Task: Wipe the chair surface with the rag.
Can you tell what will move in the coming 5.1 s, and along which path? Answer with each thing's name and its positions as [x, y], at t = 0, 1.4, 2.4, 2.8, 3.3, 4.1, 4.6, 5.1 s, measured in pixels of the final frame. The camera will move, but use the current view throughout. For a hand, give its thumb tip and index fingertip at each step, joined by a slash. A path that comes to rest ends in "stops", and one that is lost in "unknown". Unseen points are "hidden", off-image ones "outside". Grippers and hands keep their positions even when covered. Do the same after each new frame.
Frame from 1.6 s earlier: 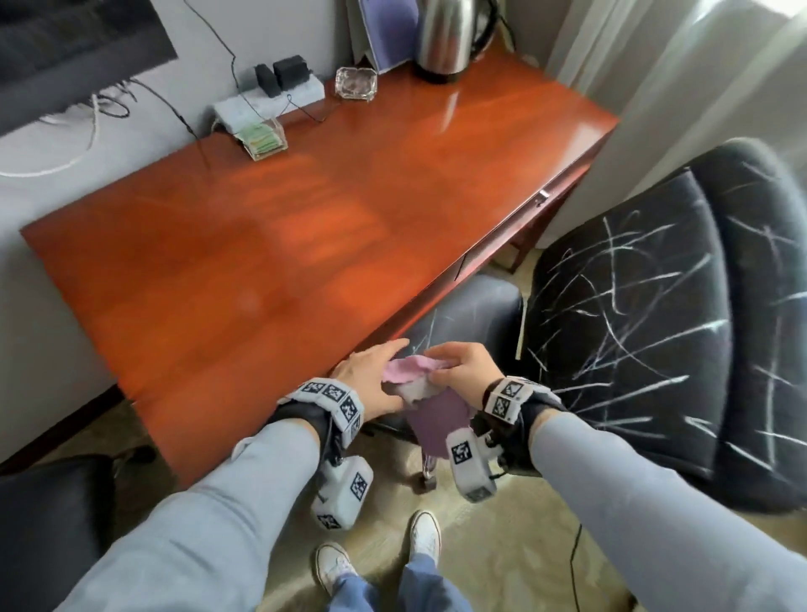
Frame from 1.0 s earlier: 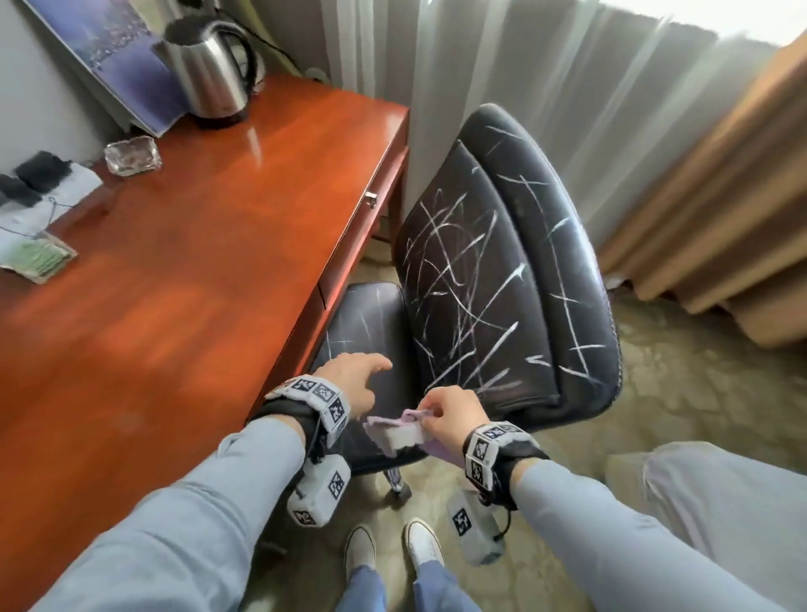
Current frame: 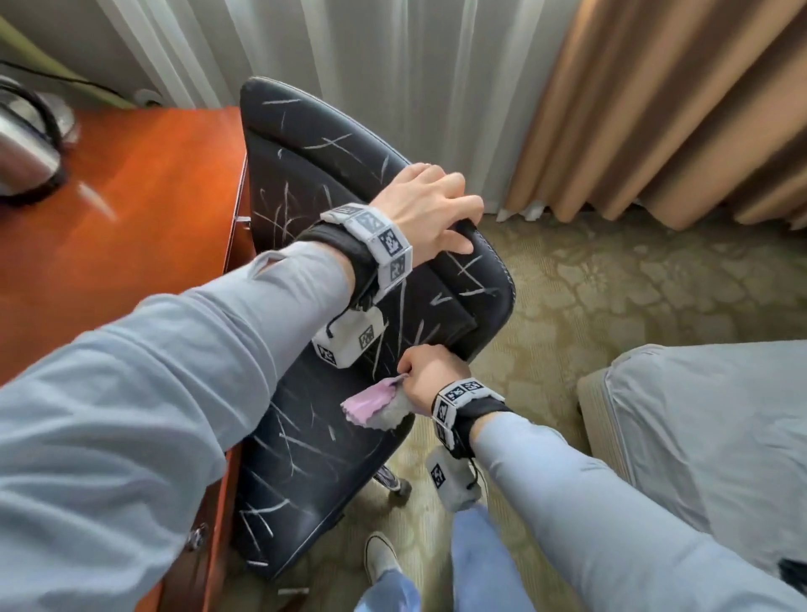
pink rag: [378, 404] [514, 250] [446, 341] [414, 380] [425, 365] [434, 359] [435, 380] [447, 362]
black leather swivel chair: [347, 338] [444, 251] [437, 278] stops
left hand: [478, 243]/[467, 216] [612, 81]/[593, 68] [430, 343]/[433, 325] [395, 355]/[399, 353] [415, 353]/[418, 352] [415, 370]/[424, 363] [400, 397]/[401, 374] [414, 396]/[415, 370]
right hand: [411, 380]/[400, 378] [545, 228]/[534, 232] [458, 337]/[457, 332] [436, 354]/[431, 354] [422, 375]/[427, 369] [447, 360]/[426, 352] [447, 400]/[435, 385] [454, 378]/[437, 363]

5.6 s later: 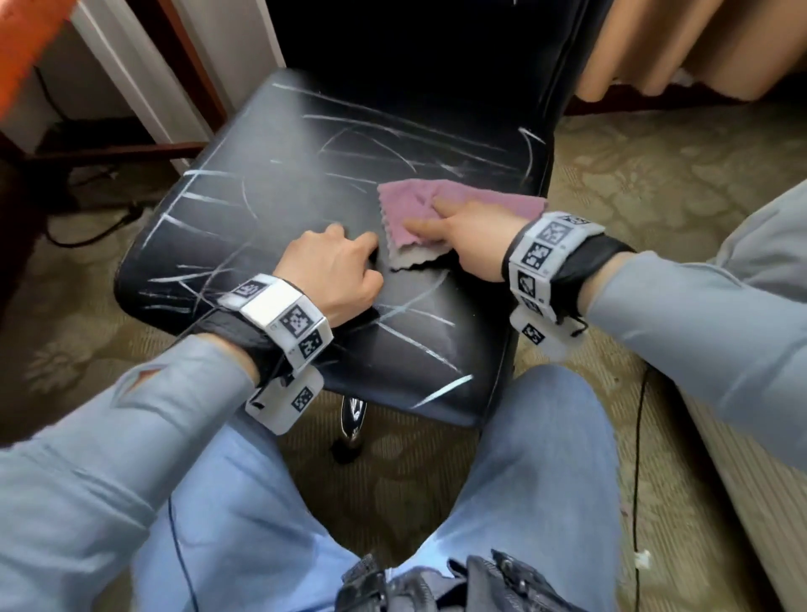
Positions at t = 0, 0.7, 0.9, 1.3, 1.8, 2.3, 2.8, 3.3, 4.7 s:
pink rag: [431, 215] [459, 174] [450, 193] [483, 152] [501, 138] [487, 142] [464, 154] [448, 155] [437, 131]
left hand: [367, 268]/[365, 249] [371, 261]/[367, 247] [381, 262]/[377, 242] [394, 234]/[406, 213] [387, 242]/[401, 223] [408, 221]/[408, 201] [427, 235]/[449, 202] [421, 231]/[446, 202] [384, 250]/[365, 188]
right hand: [456, 240]/[415, 218] [481, 205]/[453, 180] [489, 224]/[440, 191] [503, 178]/[484, 156] [520, 163]/[505, 141] [504, 165]/[497, 141] [485, 175]/[475, 152] [476, 176]/[460, 159] [446, 154]/[457, 137]

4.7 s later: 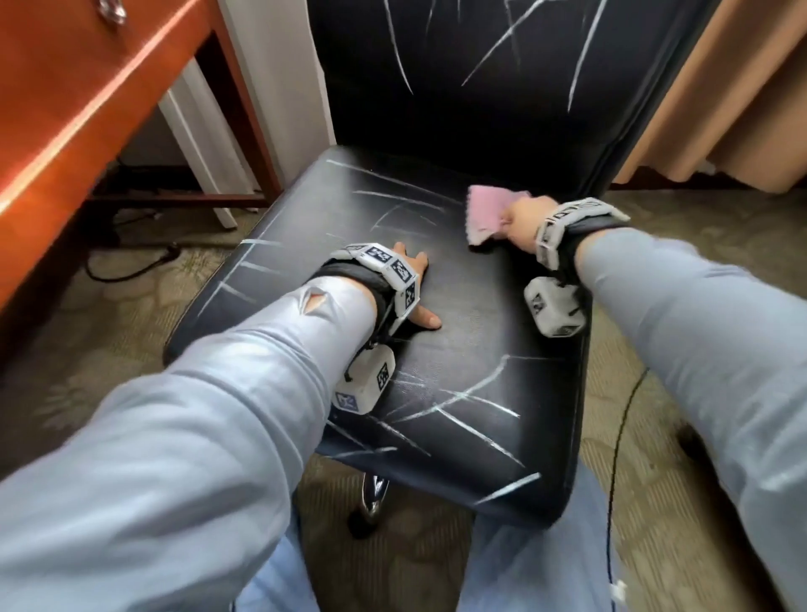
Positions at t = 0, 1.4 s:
right hand: [500, 234]/[510, 218] [489, 229]/[479, 216]

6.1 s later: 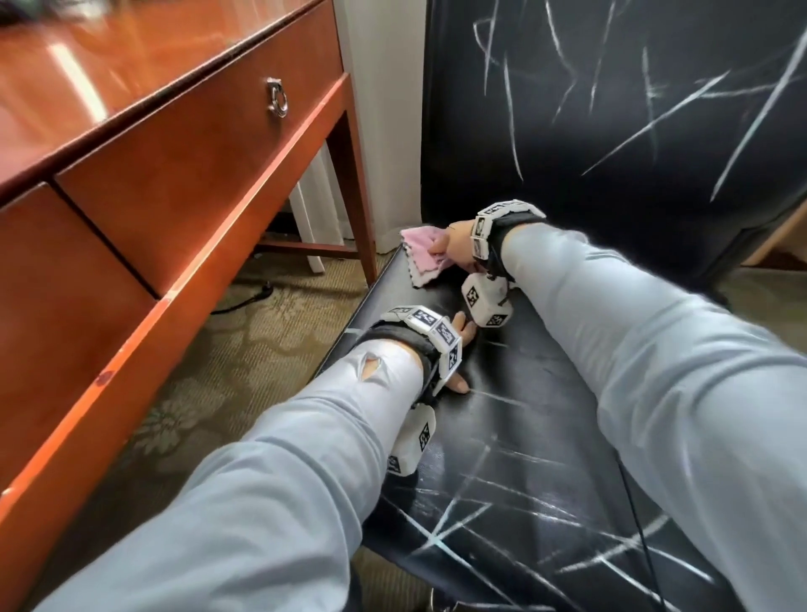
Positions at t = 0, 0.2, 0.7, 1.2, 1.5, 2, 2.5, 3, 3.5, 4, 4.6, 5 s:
pink rag: [425, 252] [430, 260] [516, 285] [451, 236] [480, 264] [504, 301] [531, 347] [532, 345] [550, 340] [554, 347] [565, 339] [534, 275]
left hand: [456, 385]/[467, 314] [459, 388]/[470, 318] [471, 346]/[460, 327] [477, 279]/[466, 255] [511, 313]/[507, 286] [527, 365]/[527, 326] [564, 427]/[562, 379] [565, 417]/[553, 374] [605, 427]/[580, 374] [608, 437]/[580, 379] [605, 396]/[576, 346] [590, 329]/[582, 295]
right hand: [446, 259]/[441, 250] [453, 261]/[444, 259] [576, 322]/[575, 325] [566, 360]/[606, 308] [580, 357]/[601, 303] [577, 353]/[585, 285] [592, 327]/[578, 285] [597, 344]/[577, 289] [606, 363]/[593, 302] [632, 375]/[640, 337] [640, 378]/[651, 352] [607, 379]/[636, 340]

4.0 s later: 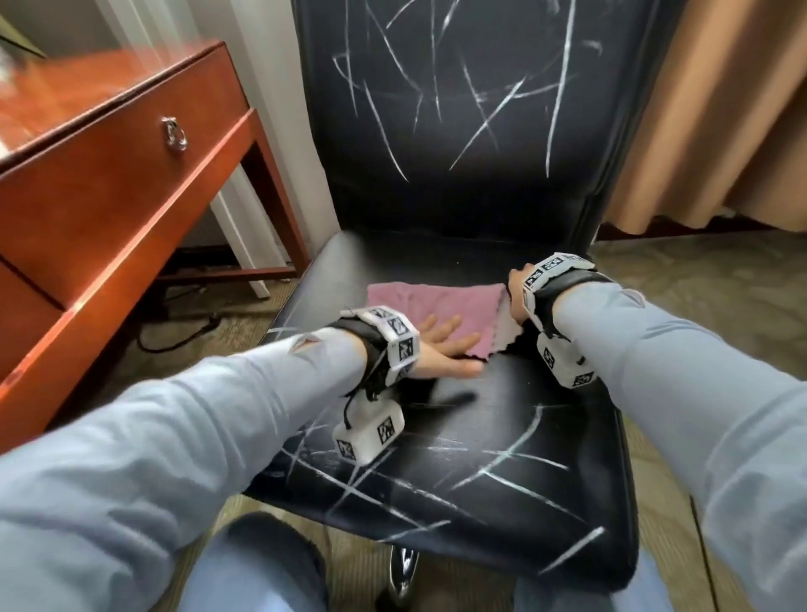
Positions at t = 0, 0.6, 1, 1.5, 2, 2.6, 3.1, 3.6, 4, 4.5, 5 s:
pink rag: [441, 312] [448, 303] [425, 257] [421, 268] [388, 290] [310, 321] [303, 327] [314, 347] [318, 321] [354, 339] [378, 349]
left hand: [485, 375]/[473, 338] [479, 342]/[464, 310] [476, 295]/[470, 269] [487, 314]/[462, 288] [447, 338]/[428, 305] [378, 365]/[356, 323] [368, 376]/[349, 330] [366, 398]/[356, 342] [382, 366]/[364, 328] [418, 399]/[405, 352] [436, 417]/[425, 364]
right hand: [514, 327]/[520, 296] [522, 329]/[531, 306] [496, 334]/[519, 299] [489, 340]/[514, 293] [495, 333]/[523, 309] [453, 356]/[478, 315] unknown

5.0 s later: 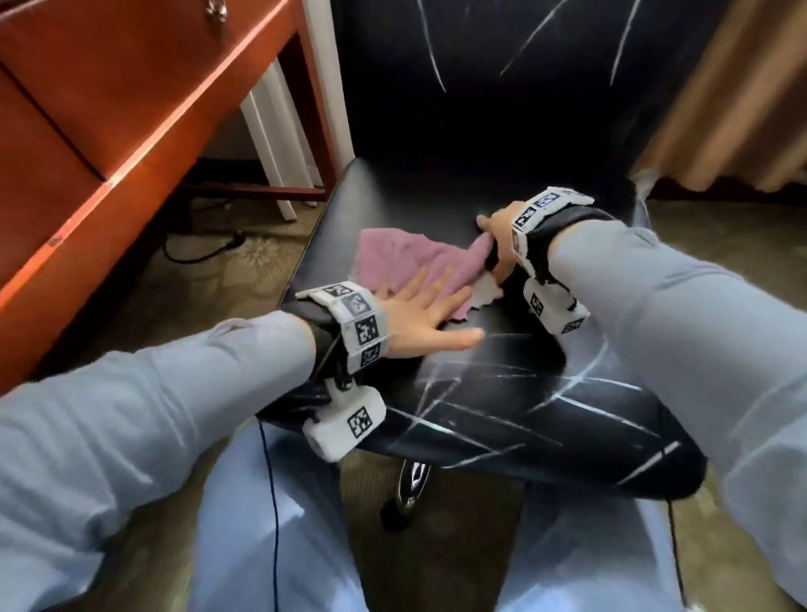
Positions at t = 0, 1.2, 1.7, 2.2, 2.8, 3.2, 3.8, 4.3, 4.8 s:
pink rag: [424, 269] [413, 297] [437, 308] [463, 331] [436, 307] [399, 343] [326, 290] [336, 272] [329, 283]
left hand: [479, 344]/[469, 291] [446, 373]/[455, 319] [470, 398]/[476, 335] [512, 437]/[517, 363] [487, 392]/[485, 331] [455, 451]/[448, 364] [393, 353]/[376, 295] [408, 320]/[388, 276] [370, 319]/[350, 272]
right hand: [508, 269]/[503, 236] [478, 283]/[489, 219] [485, 283]/[493, 237] [491, 281]/[493, 236] [493, 279]/[498, 239] [486, 286]/[495, 232] [456, 302]/[490, 238] [461, 299]/[500, 251] [409, 325]/[443, 283]

